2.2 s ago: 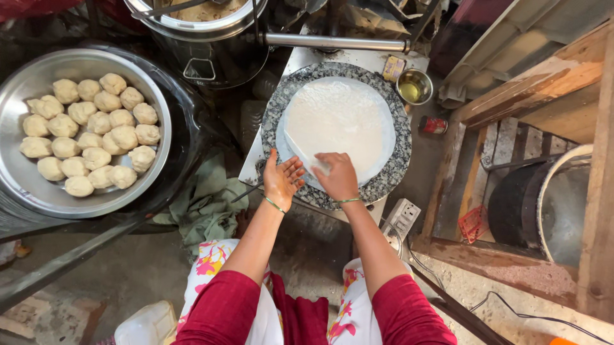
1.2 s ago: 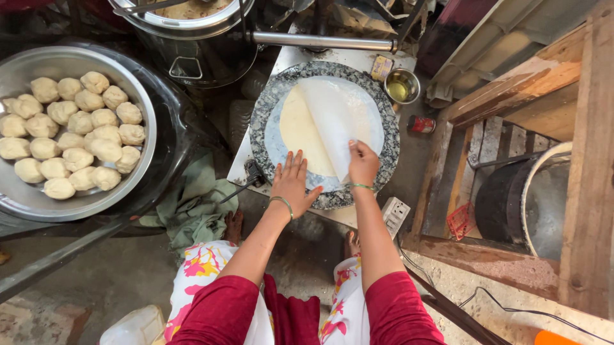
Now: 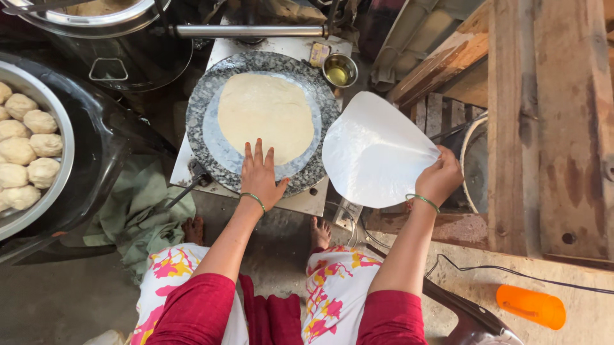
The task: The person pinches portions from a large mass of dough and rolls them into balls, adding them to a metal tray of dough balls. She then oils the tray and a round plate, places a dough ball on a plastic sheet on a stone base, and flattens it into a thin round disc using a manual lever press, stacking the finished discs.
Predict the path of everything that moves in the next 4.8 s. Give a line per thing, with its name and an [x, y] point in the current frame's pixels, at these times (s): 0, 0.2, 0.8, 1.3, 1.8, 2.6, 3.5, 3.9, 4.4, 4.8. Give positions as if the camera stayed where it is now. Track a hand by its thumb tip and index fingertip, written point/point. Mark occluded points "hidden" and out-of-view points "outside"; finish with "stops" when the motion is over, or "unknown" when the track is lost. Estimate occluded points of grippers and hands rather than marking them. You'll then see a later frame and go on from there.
round translucent plastic sheet: [376, 151] [373, 155] [369, 160] [370, 162] [367, 161] [370, 145] [279, 120] [279, 120] [245, 82] [245, 82]
round translucent plastic sheet: [262, 126] [262, 126] [262, 126] [262, 126] [262, 126] [257, 121] [115, 119] [146, 111] [287, 130] [306, 134]
flat round dough disc: [266, 118] [266, 118] [266, 118] [266, 118] [266, 118] [262, 113] [116, 114] [153, 115] [289, 127] [303, 127]
left hand: [286, 181]/[269, 147] [291, 182]/[274, 148] [285, 179]/[267, 145] [281, 179]/[264, 144] [290, 186]/[276, 148] [271, 156]/[276, 139] [116, 111]/[106, 93] [125, 115]/[124, 92] [303, 183]/[314, 160] [261, 142]/[235, 119]
right hand: [440, 161]/[438, 147] [438, 163]/[433, 150] [436, 161]/[432, 152] [434, 163]/[431, 154] [429, 169]/[425, 161] [425, 171]/[421, 162] [318, 149]/[320, 153] [313, 132]/[317, 133] [333, 131]/[302, 120] [343, 134]/[310, 125]

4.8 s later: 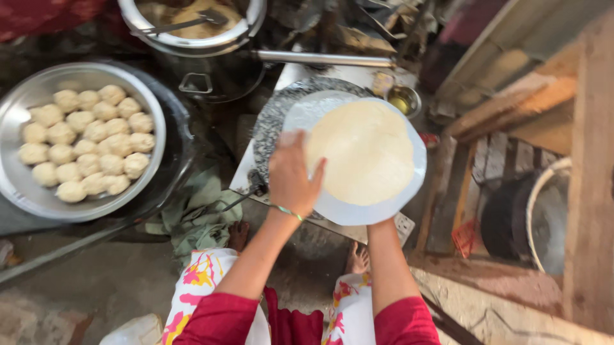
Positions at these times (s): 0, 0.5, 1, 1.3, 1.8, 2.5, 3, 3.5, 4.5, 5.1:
round translucent plastic sheet: [363, 160] [355, 157] [346, 155] [312, 134] [67, 116] [81, 126] stops
flat round dough disc: [360, 153] [359, 151] [346, 147] [312, 125] [60, 120] [74, 130] stops
small dough ball: hidden hidden hidden hidden hidden hidden [92, 180] [95, 181] [300, 183] [324, 189]
left hand: [323, 164]/[302, 140] [280, 143]/[292, 153] [280, 142]/[287, 138] [245, 127]/[250, 122] [112, 146]/[99, 142] [121, 160]/[117, 148] [126, 156]/[99, 158] [133, 156]/[98, 160] [303, 165]/[306, 161] [304, 179]/[325, 179]
right hand: [400, 165]/[367, 151] [394, 156]/[357, 146] [389, 150]/[348, 142] [388, 146]/[340, 135] [380, 145]/[326, 136] [375, 144]/[329, 139] [374, 142]/[331, 138] [386, 145]/[342, 136] [364, 148]/[336, 139] [341, 151]/[330, 148]

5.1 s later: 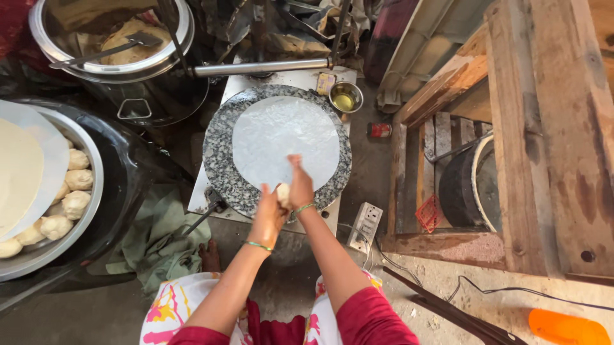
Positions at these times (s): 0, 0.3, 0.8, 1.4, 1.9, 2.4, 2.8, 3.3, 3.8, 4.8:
small dough ball: [283, 194] [232, 196] [263, 189] [305, 178] [292, 192] [293, 184] [302, 177] [299, 170] [298, 184] [298, 184]
left hand: [261, 187]/[284, 184] [194, 172]/[235, 170] [208, 174]/[245, 177] [220, 177]/[252, 183] [240, 172]/[254, 178] [260, 179]/[261, 185] [253, 186]/[255, 194] [261, 189]/[250, 186] [270, 202]/[255, 187] [283, 214]/[257, 187]
right hand: [292, 154]/[283, 153] [233, 204]/[234, 183] [262, 177]/[261, 181] [295, 174]/[296, 166] [283, 195]/[280, 175] [281, 187]/[278, 175] [290, 173]/[294, 169] [300, 178]/[297, 162] [319, 157]/[324, 147] [291, 147]/[284, 145]

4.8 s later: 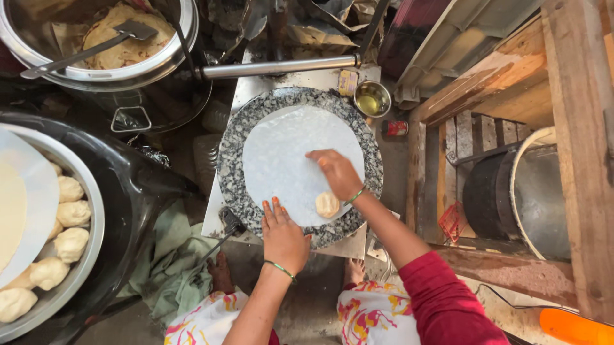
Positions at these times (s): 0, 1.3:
right hand: [319, 162]/[309, 159] [322, 205]/[326, 187]

